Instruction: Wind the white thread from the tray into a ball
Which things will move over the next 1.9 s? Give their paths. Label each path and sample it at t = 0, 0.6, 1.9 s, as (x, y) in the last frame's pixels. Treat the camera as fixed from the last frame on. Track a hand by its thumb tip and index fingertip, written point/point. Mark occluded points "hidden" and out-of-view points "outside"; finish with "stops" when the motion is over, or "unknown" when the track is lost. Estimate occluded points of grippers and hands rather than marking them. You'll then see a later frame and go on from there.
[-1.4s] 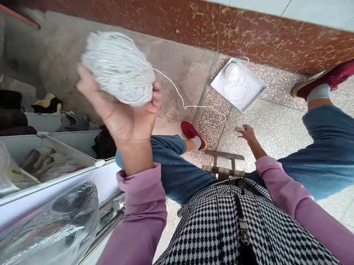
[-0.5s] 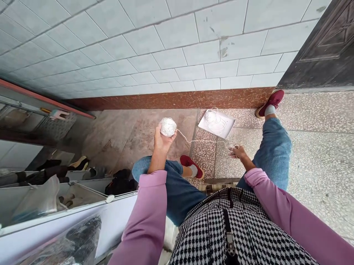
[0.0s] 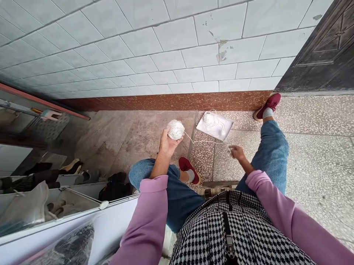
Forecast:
large white thread ball: (176, 130) (202, 146) (211, 153)
small white thread clump: (230, 152) (216, 149) hidden
left hand: (169, 125)/(174, 125) (199, 140)/(205, 141) (205, 153)/(212, 142)
right hand: (227, 148)/(226, 147) (213, 137)/(209, 136) (214, 142)/(218, 147)

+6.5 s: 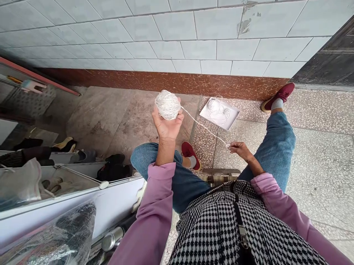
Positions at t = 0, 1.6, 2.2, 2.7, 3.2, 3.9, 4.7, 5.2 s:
large white thread ball: (168, 105) hidden (204, 124) (208, 129) (215, 149) (209, 130) (215, 152) (205, 126)
right hand: (226, 148)/(229, 148) (246, 137)/(249, 139) (215, 128)/(211, 126) (213, 142)/(215, 149) (216, 136)/(220, 139) (215, 139)/(218, 147) (215, 139)/(220, 141) (214, 142)/(216, 150)

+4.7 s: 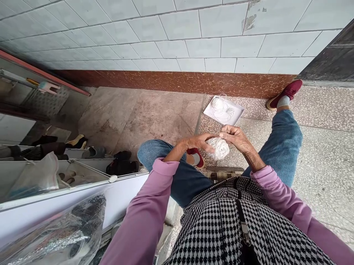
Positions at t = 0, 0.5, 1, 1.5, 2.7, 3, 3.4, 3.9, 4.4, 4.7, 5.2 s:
large white thread ball: (218, 149) (209, 123) (213, 128) (218, 133) (214, 125) (217, 135) (221, 141) (216, 135) (215, 129) (218, 136) (223, 141)
left hand: (214, 152)/(220, 143) (212, 126)/(212, 118) unknown
right hand: (219, 135)/(224, 138) (217, 139)/(219, 147) (225, 129)/(228, 136) (223, 131)/(226, 134) (220, 138)/(220, 144) (231, 133)/(229, 140) (238, 130)/(239, 138) (223, 141)/(226, 148) (216, 143)/(219, 150) (223, 141)/(227, 146) (226, 129)/(230, 135)

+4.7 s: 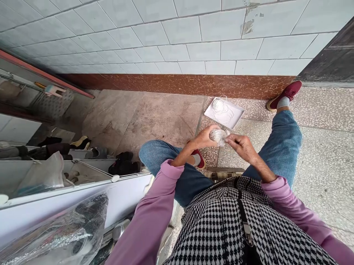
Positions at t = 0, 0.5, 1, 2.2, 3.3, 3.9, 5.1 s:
large white thread ball: (218, 136) (223, 140) (221, 133) (215, 126) (212, 124) (220, 133) (217, 131)
left hand: (216, 144)/(220, 130) (219, 142)/(227, 131) (219, 133)/(223, 127) (215, 130)/(216, 121) (211, 127)/(211, 117) (213, 133)/(222, 126) (210, 130)/(219, 122)
right hand: (223, 140)/(227, 146) (226, 129)/(230, 135) (226, 132)/(230, 140) (215, 141)/(220, 149) (215, 144)/(220, 152) (227, 131)/(231, 140) (225, 130)/(228, 139)

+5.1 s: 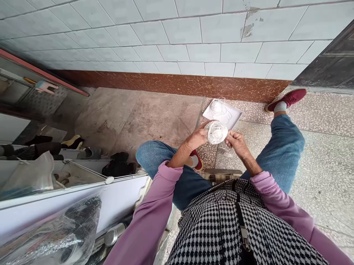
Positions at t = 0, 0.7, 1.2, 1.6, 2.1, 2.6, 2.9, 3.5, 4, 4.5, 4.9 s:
large white thread ball: (216, 132) (224, 144) (213, 128) (182, 111) (113, 103) (174, 88) (212, 97) (222, 116) (222, 116) (213, 104) (209, 105)
small white thread clump: (223, 158) (223, 158) (223, 158) (223, 158) (234, 149) (249, 150) stops
left hand: (210, 131)/(218, 124) (220, 145)/(226, 137) (206, 126)/(214, 125) (168, 107)/(186, 105) (96, 105)/(112, 102) (162, 80)/(172, 84) (205, 91)/(211, 93) (222, 117)/(222, 110) (225, 121)/(223, 110) (205, 96)/(213, 101) (204, 100)/(207, 102)
right hand: (224, 132)/(227, 141) (230, 131)/(238, 137) (225, 138)/(224, 145) (236, 139)/(234, 144) (259, 126)/(262, 132) (253, 107)/(249, 106) (218, 101)/(215, 105) (230, 111)/(233, 120) (227, 102)/(231, 110) (221, 104)/(223, 111) (217, 113)/(220, 120)

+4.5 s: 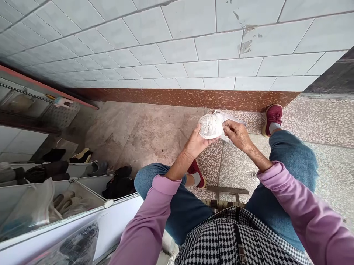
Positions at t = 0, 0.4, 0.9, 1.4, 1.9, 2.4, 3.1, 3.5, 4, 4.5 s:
large white thread ball: (211, 127) (207, 127) (217, 145) (205, 131) (221, 147) (220, 150) (208, 132) (217, 145) (215, 136) (201, 130)
left hand: (201, 121)/(212, 122) (201, 124)/(206, 123) (217, 154)/(216, 135) (205, 137)/(200, 123) (217, 154)/(218, 137) (219, 156)/(221, 139) (212, 141)/(205, 124) (210, 148)/(219, 136) (208, 132)/(214, 127) (206, 134)/(199, 123)
right hand: (220, 127)/(223, 133) (217, 135)/(220, 141) (226, 131)/(230, 137) (211, 143)/(219, 149) (219, 141)/(227, 145) (220, 138)/(227, 139) (214, 148)/(221, 153) (223, 129)/(227, 136) (220, 126)/(225, 132) (208, 147)/(212, 153)

